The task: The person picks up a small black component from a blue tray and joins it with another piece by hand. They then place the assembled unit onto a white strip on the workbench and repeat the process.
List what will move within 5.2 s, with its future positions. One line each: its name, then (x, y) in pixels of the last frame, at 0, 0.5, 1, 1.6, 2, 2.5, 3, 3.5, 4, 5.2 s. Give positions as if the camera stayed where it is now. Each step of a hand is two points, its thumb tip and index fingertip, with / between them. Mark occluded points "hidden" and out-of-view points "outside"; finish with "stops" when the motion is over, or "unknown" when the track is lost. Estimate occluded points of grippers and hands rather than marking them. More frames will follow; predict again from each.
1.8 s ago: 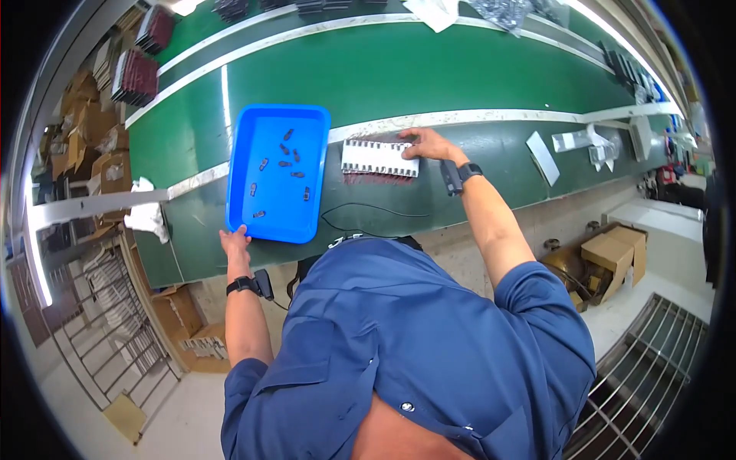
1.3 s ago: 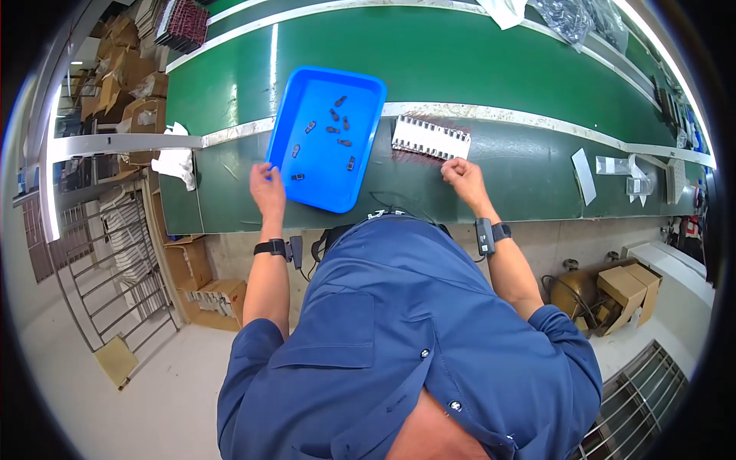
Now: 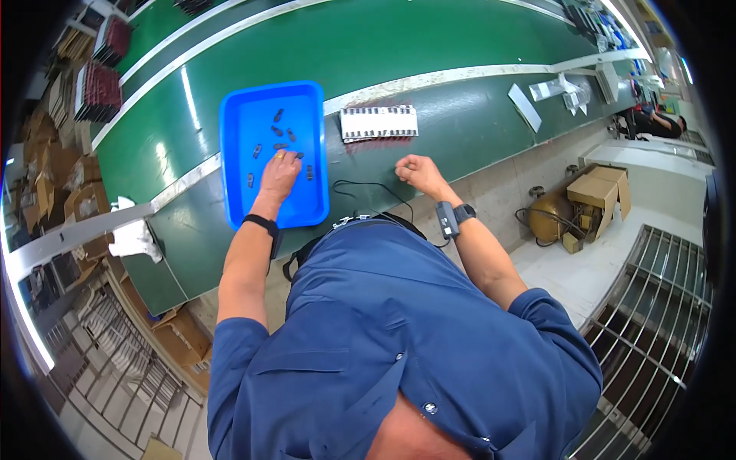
small black component: (297, 155) (307, 161) (307, 156) (358, 171) (367, 170) (395, 129) (397, 141) (391, 144) (383, 143) (398, 140)
left hand: (297, 166)/(298, 164) (304, 168)/(302, 169) (305, 162)/(305, 165) (351, 168)/(352, 170) (363, 161)/(365, 163) (385, 127)/(386, 127) (389, 127)/(389, 130) (386, 130)/(385, 132) (373, 129)/(380, 135) (398, 144)/(388, 157)
right hand: (399, 170)/(400, 169) (392, 157)/(391, 157) (377, 153)/(377, 154) (363, 160)/(362, 168) (373, 165)/(371, 168) (405, 135)/(404, 134) (408, 139)/(400, 137) (401, 147)/(392, 140) (394, 149)/(388, 145) (399, 140)/(396, 136)

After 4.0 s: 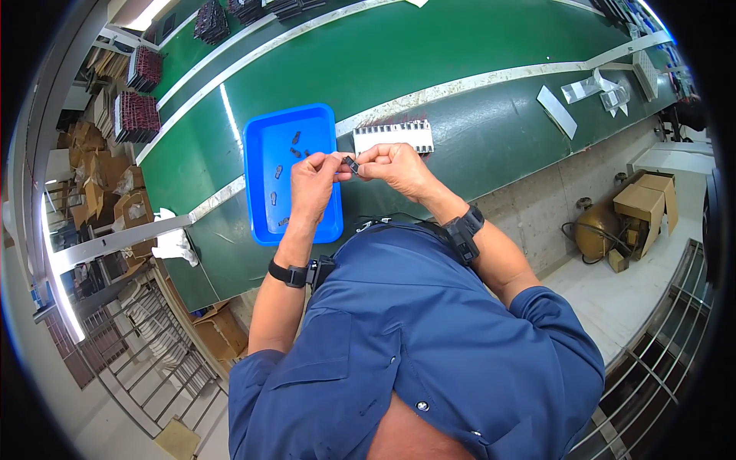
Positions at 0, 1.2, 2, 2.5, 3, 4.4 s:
small black component: (350, 164) (361, 160) (355, 160) (359, 160) (349, 177) (340, 177)
left hand: (338, 152)/(348, 156) (357, 165)/(349, 178) (352, 161)/(346, 179) (356, 159)/(344, 183) (346, 173)/(350, 172) (340, 180)/(330, 171)
right hand: (362, 170)/(359, 165) (366, 159)/(366, 155) (362, 164)/(365, 160) (366, 158)/(368, 153) (356, 177)/(355, 179) (430, 125)/(432, 121)

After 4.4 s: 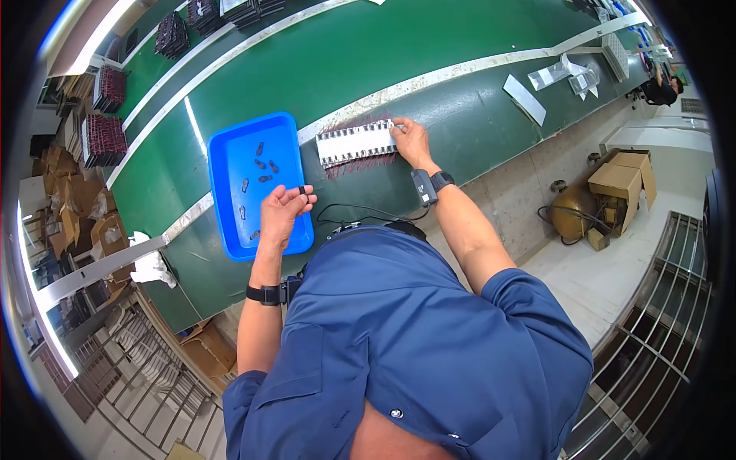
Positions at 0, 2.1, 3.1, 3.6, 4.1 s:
small black component: (304, 192) (291, 207) (276, 205) (287, 196) (293, 197)
small piece with thin red wires: (393, 124) (390, 134) (353, 150) (307, 200) (314, 193)
left hand: (304, 196)/(294, 187) (292, 213)/(288, 203) (277, 207)/(273, 201) (286, 199)/(290, 188) (291, 199)/(281, 199)
right hand: (393, 128)/(395, 124) (393, 135)/(394, 137) (359, 147)/(360, 146) (328, 200)/(316, 199) (320, 189)/(319, 190)

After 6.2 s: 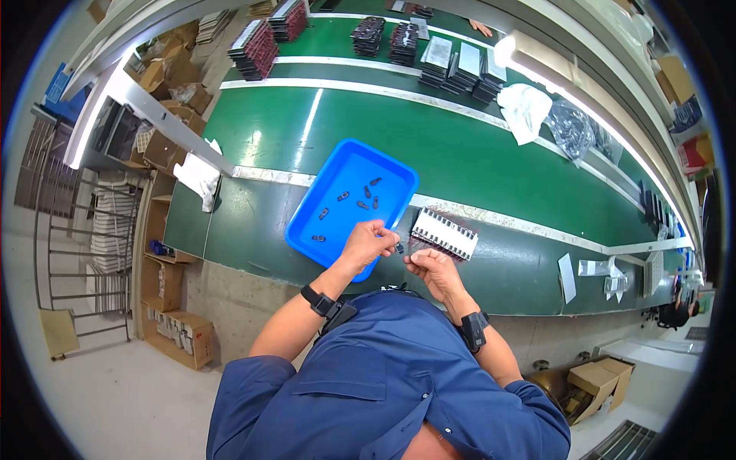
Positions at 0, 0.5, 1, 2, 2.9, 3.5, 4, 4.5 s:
small black component: (399, 247) (370, 264) (264, 310) (110, 289) (79, 193) (99, 115) (139, 43) (170, 5)
small piece with thin red wires: (408, 259) (383, 281) (287, 318) (114, 282) (79, 190) (102, 109) (142, 46) outside
left hand: (398, 237)/(392, 237) (367, 255)/(362, 253) (259, 300)/(258, 300) (105, 287)/(108, 288) (78, 187)/(79, 189) (100, 112)/(100, 113) (140, 41)/(139, 42) (171, 4)/(171, 4)
right hand: (415, 257)/(414, 258) (390, 275)/(390, 276) (293, 309)/(294, 309) (114, 279)/(116, 280) (80, 186)/(81, 188) (103, 107)/(103, 109) (144, 43)/(145, 45) outside

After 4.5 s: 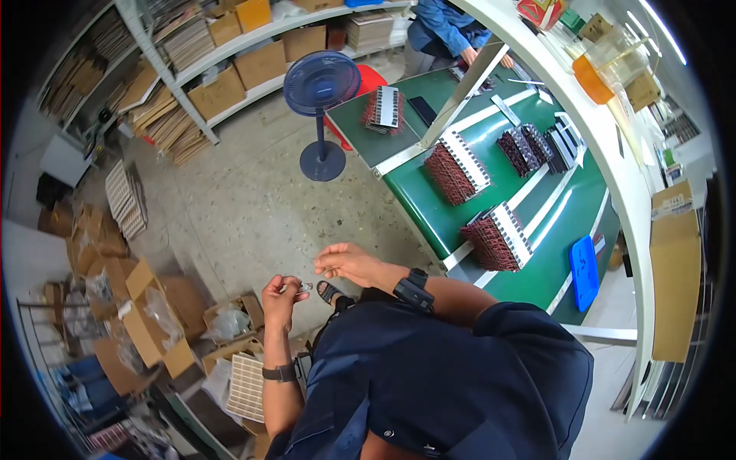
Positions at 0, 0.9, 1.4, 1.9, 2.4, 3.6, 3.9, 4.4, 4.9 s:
small black component: (306, 286) (280, 74) (300, 45) (325, 40) (328, 37) (298, 37) (288, 37) (306, 51) (375, 160)
small piece with thin red wires: (317, 269) (294, 66) (346, 37) (347, 37) (374, 35) hidden hidden hidden hidden
small slim dark metal piece: hidden hidden (375, 42) (375, 42) (375, 42) (377, 39) (377, 40) (373, 66) (401, 223)
left hand: (297, 282)/(297, 283) (278, 69)/(279, 71) (306, 41)/(305, 43) (330, 37)/(329, 39) (334, 35)/(334, 37) (304, 34)/(304, 36) (294, 35)/(293, 36) (313, 50)/(312, 50) (385, 160)/(384, 158)
right hand: (321, 264)/(320, 265) (301, 64)/(299, 67) (353, 38)/(352, 38) (352, 38)/(351, 39) (379, 37)/(379, 37) (372, 28)/(371, 31) (371, 29)/(372, 33) (371, 55)/(368, 58) (401, 223)/(397, 228)

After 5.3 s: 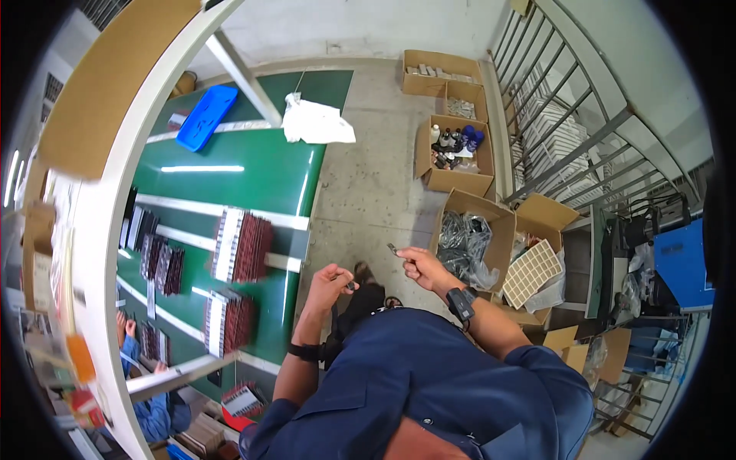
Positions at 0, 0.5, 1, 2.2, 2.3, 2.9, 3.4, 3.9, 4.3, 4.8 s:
small black component: (352, 285) (349, 118) (344, 69) (327, 6) (321, 5) outside (233, 20) (199, 38) (185, 43) (188, 47)
small slim dark metal piece: (392, 248) (382, 117) (358, 58) outside outside (275, 1) (231, 23) (183, 56) (174, 72) (168, 63)
left hand: (350, 275)/(348, 277) (350, 110)/(349, 112) (341, 65)/(340, 67) (324, 5)/(324, 6) (317, 5)/(317, 5) (280, 2)/(280, 2) (231, 21)/(231, 22) (196, 40)/(197, 40) (182, 46)/(183, 46) (185, 50)/(186, 51)
right hand: (398, 256)/(403, 258) (388, 115)/(393, 118) (363, 56)/(366, 57) outside outside (278, 1)/(279, 2) (233, 24)/(234, 24) (185, 57)/(186, 57) (176, 74)/(177, 73) (176, 61)/(178, 61)

